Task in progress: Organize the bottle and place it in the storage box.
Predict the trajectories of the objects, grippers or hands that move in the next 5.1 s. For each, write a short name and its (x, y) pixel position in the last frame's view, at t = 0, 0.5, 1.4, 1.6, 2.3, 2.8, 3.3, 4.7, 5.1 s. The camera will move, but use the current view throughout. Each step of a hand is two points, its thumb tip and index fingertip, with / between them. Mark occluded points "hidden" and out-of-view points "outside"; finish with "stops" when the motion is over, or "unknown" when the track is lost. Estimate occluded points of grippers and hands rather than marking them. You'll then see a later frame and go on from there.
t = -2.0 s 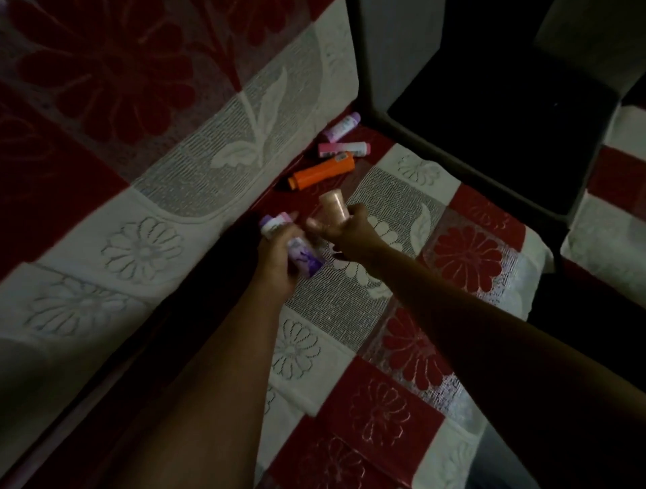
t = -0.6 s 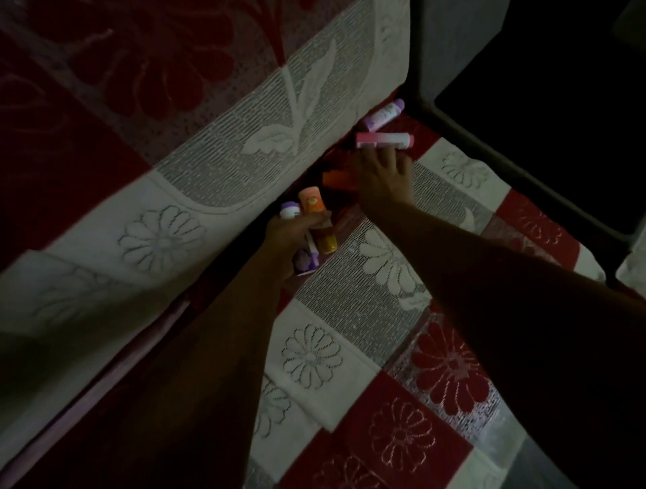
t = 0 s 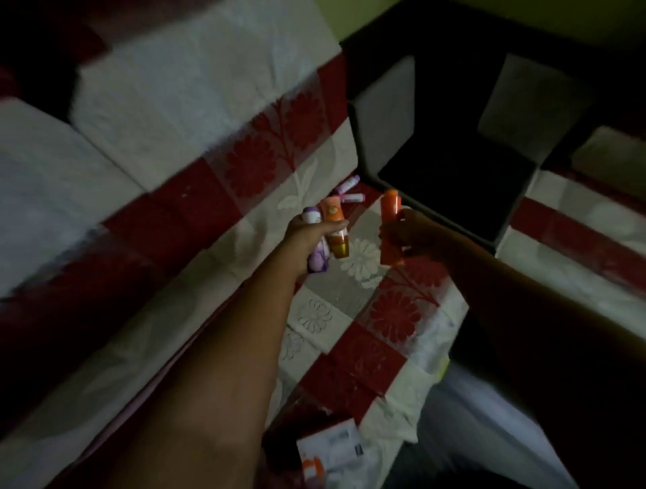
orange bottle: (391, 227) (546, 411) hidden hidden hidden hidden hidden hidden hidden
peach and amber bottle: (335, 226) (477, 395) hidden hidden hidden hidden hidden hidden hidden
purple and white bottle: (316, 240) (455, 484) hidden hidden hidden hidden hidden hidden hidden
left hand: (347, 224)/(333, 222) (554, 478)/(512, 436) unknown
right hand: (381, 226)/(385, 220) (543, 450)/(478, 385) unknown

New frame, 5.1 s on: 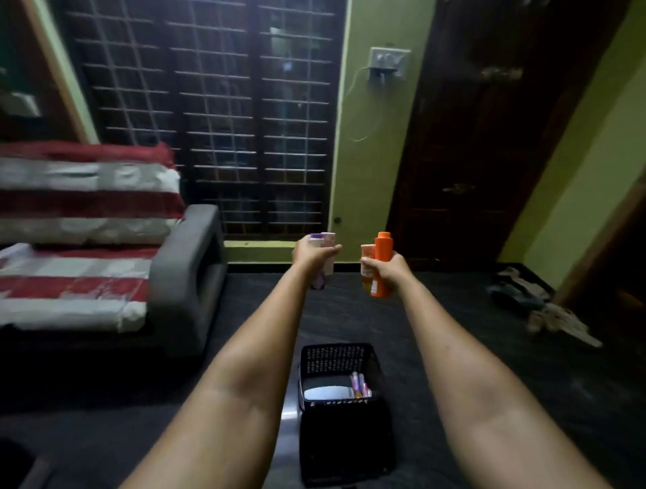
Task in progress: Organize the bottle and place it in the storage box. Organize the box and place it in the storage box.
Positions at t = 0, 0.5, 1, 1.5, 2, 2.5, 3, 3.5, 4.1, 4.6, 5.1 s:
orange bottle: (383, 264) (357, 289) (348, 338) (339, 370) (353, 385) (351, 368) stops
peach and amber bottle: (367, 266) (347, 285) (344, 339) (340, 349) (336, 358) (336, 358) (336, 358) hidden hidden hidden hidden
purple and white bottle: (318, 260) (316, 287) (317, 340) (322, 369) (322, 385) (324, 377) (321, 377) (329, 369) stops
left hand: (344, 247)/(330, 241) (334, 275)/(326, 273) (321, 339)/(316, 335) (325, 370)/(321, 367) (325, 379)/(323, 378) (325, 371)/(323, 370) (320, 378)/(319, 367) (313, 382)/(317, 367) (313, 299)/(312, 312) (311, 263)/(307, 269) (312, 305)/(304, 310)
right hand: (359, 259)/(373, 256) (345, 288)/(345, 281) (344, 342)/(347, 338) (343, 368)/(342, 364) (351, 382)/(348, 375) (352, 384)/(348, 374) (341, 380)/(337, 372) (342, 383)/(339, 374) (331, 312)/(335, 320) (356, 279)/(360, 291) (357, 293)/(352, 296)

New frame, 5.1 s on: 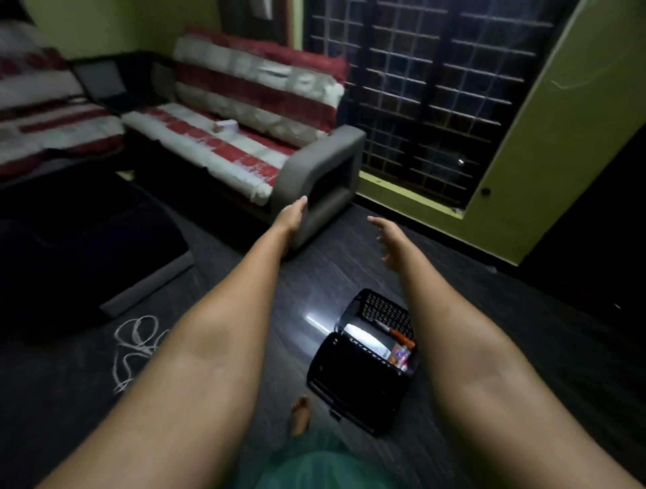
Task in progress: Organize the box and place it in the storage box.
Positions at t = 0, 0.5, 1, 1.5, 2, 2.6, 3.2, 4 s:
left hand: (308, 199)/(310, 207) outside unknown
right hand: (364, 216)/(373, 226) (59, 183)/(64, 199) outside outside outside outside outside outside

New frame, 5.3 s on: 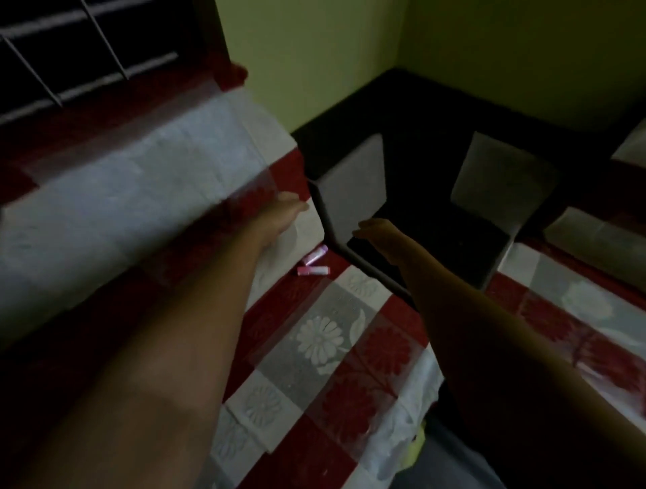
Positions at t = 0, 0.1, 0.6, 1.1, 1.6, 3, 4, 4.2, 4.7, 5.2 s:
pink and white bottle: (314, 270) (314, 270) (320, 271) (306, 290) (308, 230) hidden hidden hidden hidden hidden
lavender bottle: (315, 255) (315, 255) (317, 254) (324, 273) (377, 230) hidden hidden hidden hidden hidden
left hand: (308, 204)/(301, 197) (311, 240)/(307, 229) (318, 281)/(324, 263) (305, 298)/(300, 285) (317, 240)/(302, 222) unknown
right hand: (353, 236)/(359, 228) (348, 252)/(348, 249) (316, 259)/(317, 244) (334, 272)/(329, 260) (383, 252)/(384, 231) unknown

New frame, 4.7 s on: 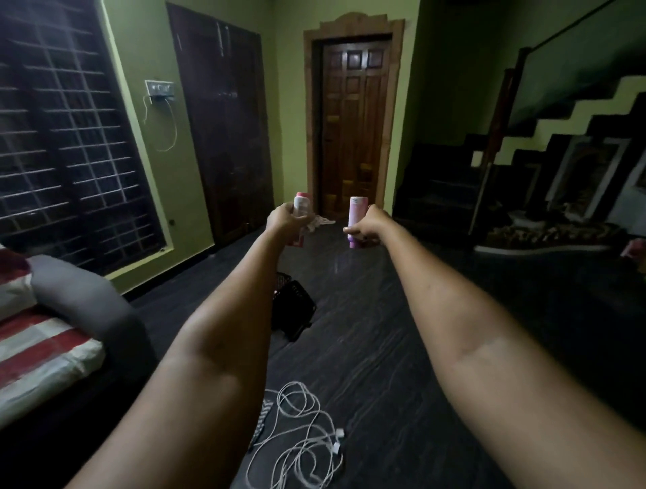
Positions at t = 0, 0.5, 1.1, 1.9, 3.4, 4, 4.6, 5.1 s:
pink and white bottle: (300, 217) (306, 194) (284, 175) (245, 223) (246, 299) (243, 310) stops
lavender bottle: (356, 221) (343, 188) (312, 170) (262, 209) (266, 285) (267, 293) (273, 295) (269, 287)
left hand: (315, 213)/(305, 214) (319, 186)/(308, 188) (297, 168)/(289, 167) (255, 211)/(251, 211) (246, 292)/(245, 292) (261, 300)/(256, 301) stops
right hand: (343, 230)/(358, 222) (339, 192)/(345, 188) (308, 173)/(311, 171) (264, 213)/(263, 211) (267, 283)/(265, 284) (274, 295)/(267, 294) (278, 296)/(273, 298) (275, 287)/(268, 287)

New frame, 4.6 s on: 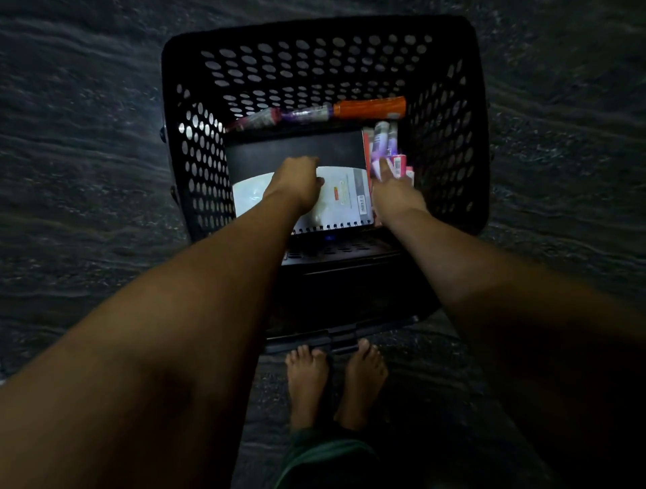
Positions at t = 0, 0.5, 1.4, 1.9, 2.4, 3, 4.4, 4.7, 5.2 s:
lavender bottle: (383, 169) (403, 124) (415, 141) (415, 141) (415, 141) hidden hidden hidden hidden
left hand: (319, 175)/(315, 160) (327, 162)/(324, 142) (340, 94)/(309, 94) unknown
right hand: (387, 193)/(375, 175) (416, 152)/(404, 121) (403, 102)/(406, 124) unknown

